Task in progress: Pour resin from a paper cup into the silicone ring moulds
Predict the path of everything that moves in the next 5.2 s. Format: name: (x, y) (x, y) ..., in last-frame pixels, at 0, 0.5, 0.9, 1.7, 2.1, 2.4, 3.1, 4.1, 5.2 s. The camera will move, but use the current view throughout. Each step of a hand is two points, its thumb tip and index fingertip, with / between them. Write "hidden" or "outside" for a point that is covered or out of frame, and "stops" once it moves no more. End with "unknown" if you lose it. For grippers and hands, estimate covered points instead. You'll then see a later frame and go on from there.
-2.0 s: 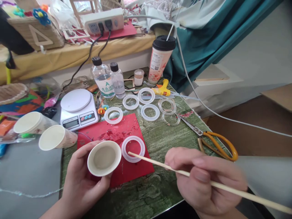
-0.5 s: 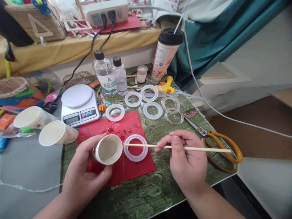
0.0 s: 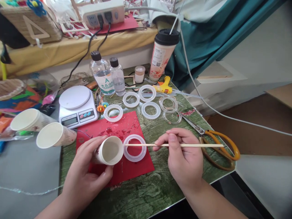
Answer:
long wooden stick: (174, 145) (174, 146) (175, 146) (175, 146) (176, 146) (176, 146) (179, 148) (188, 179) (208, 164)
left hand: (107, 158)/(106, 140) (107, 158)/(108, 141) (107, 156)/(108, 140) (107, 156)/(108, 140) (108, 157)/(108, 140) (107, 157)/(108, 141) (107, 157)/(107, 141) (106, 159)/(102, 141) (104, 158)/(99, 140)
right hand: (169, 132)/(167, 134) (170, 133)/(167, 135) (169, 133)/(167, 135) (169, 134)/(167, 135) (169, 134)/(167, 135) (169, 134)/(167, 135) (171, 138)/(169, 138) (143, 165)/(147, 159) (172, 152)/(176, 145)

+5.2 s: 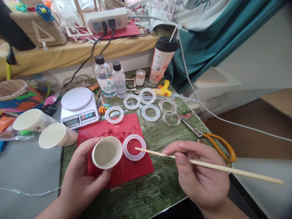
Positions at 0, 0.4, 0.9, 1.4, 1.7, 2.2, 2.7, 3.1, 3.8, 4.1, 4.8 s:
long wooden stick: (205, 164) (190, 168) (184, 161) (192, 168) (188, 161) (218, 178) (189, 173) (205, 175) (184, 175) (199, 177) (194, 157)
right hand: (171, 153)/(175, 146) (158, 159)/(159, 153) (154, 152)/(155, 147) (156, 159)/(156, 154) (154, 152)/(157, 147) (178, 160)/(177, 154) (157, 162)/(157, 158) (172, 158)/(170, 152) (154, 162)/(149, 156) (169, 166)/(169, 158) (173, 149)/(171, 143)

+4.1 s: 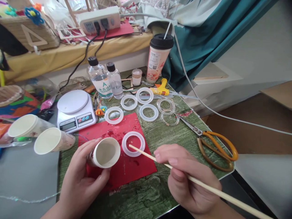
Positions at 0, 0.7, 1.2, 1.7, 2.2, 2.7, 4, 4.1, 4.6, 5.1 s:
long wooden stick: (197, 181) (192, 159) (185, 163) (175, 157) (168, 145) stops
right hand: (167, 170)/(165, 162) (170, 151)/(168, 145) (158, 156)/(156, 153) (156, 152)/(149, 152) (156, 136)/(151, 141) (157, 137)/(152, 142) (157, 137)/(152, 144) stops

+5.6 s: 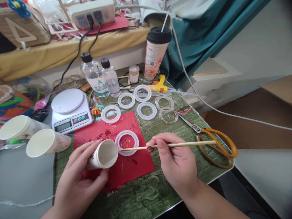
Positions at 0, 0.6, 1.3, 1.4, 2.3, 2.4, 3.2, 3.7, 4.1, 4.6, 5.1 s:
paper cup: (103, 155) (104, 155) (104, 155) (104, 155) (107, 158) (107, 158) (104, 161) (96, 163) (95, 160) (98, 159) (96, 156)
long wooden stick: (167, 145) (168, 145) (167, 145) (167, 145) (167, 144) (167, 144) (184, 161) (185, 155) (181, 156) (197, 172) (205, 181)
left hand: (101, 161)/(101, 143) (101, 161)/(101, 143) (101, 162)/(102, 144) (101, 162)/(101, 144) (103, 164)/(104, 145) (103, 164)/(104, 146) (102, 166)/(100, 148) (101, 167)/(86, 147) (101, 163)/(88, 145) (104, 162)/(91, 144) (103, 159)/(89, 142)
right hand: (155, 137)/(150, 143) (154, 138)/(150, 143) (154, 138)/(150, 143) (154, 137)/(150, 143) (154, 137)/(151, 141) (153, 137)/(150, 142) (166, 156)/(162, 150) (169, 150)/(166, 144) (163, 150)/(157, 144) (168, 160)/(162, 147) (167, 168)/(159, 156)

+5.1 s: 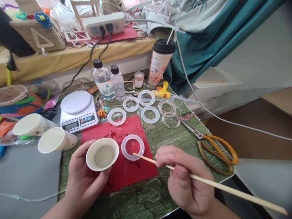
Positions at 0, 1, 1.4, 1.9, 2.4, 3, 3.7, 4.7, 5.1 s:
paper cup: (102, 155) (104, 155) (105, 155) (105, 155) (106, 155) (107, 155) (109, 156) (110, 156) (111, 157)
long wooden stick: (206, 181) (194, 182) (182, 173) (182, 174) (209, 175) (193, 175) (184, 160) (184, 155) (183, 153)
left hand: (108, 159)/(96, 142) (107, 160)/(97, 142) (107, 160)/(98, 142) (107, 160)/(98, 143) (108, 161)/(99, 143) (108, 160)/(100, 143) (107, 161)/(103, 144) (107, 161)/(106, 144) (110, 162)/(109, 146)
right hand: (171, 168)/(163, 157) (166, 171)/(155, 162) (164, 163)/(155, 152) (155, 163)/(144, 155) (169, 159)/(157, 152) (165, 156)/(157, 148) (158, 150)/(153, 144) (169, 147)/(162, 142) (169, 145)/(162, 141)

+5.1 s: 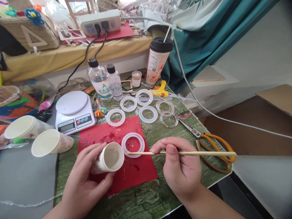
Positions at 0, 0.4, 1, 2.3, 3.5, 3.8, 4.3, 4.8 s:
paper cup: (109, 158) (109, 158) (109, 158) (109, 155) (106, 154) (102, 157) (97, 157) (97, 156)
long wooden stick: (181, 153) (180, 152) (180, 152) (180, 151) (195, 163) (191, 154) (182, 155) (182, 156)
left hand: (108, 164)/(106, 147) (109, 164)/(107, 147) (108, 163)/(106, 146) (109, 162)/(105, 145) (108, 160)/(98, 143) (106, 163)/(95, 146) (103, 162)/(93, 146) (103, 162)/(92, 145)
right hand: (167, 145)/(160, 142) (168, 144)/(160, 143) (167, 144)/(160, 143) (167, 143)/(160, 143) (180, 155)/(169, 152) (179, 147)/(171, 143) (167, 148)/(160, 144) (171, 152)/(162, 148)

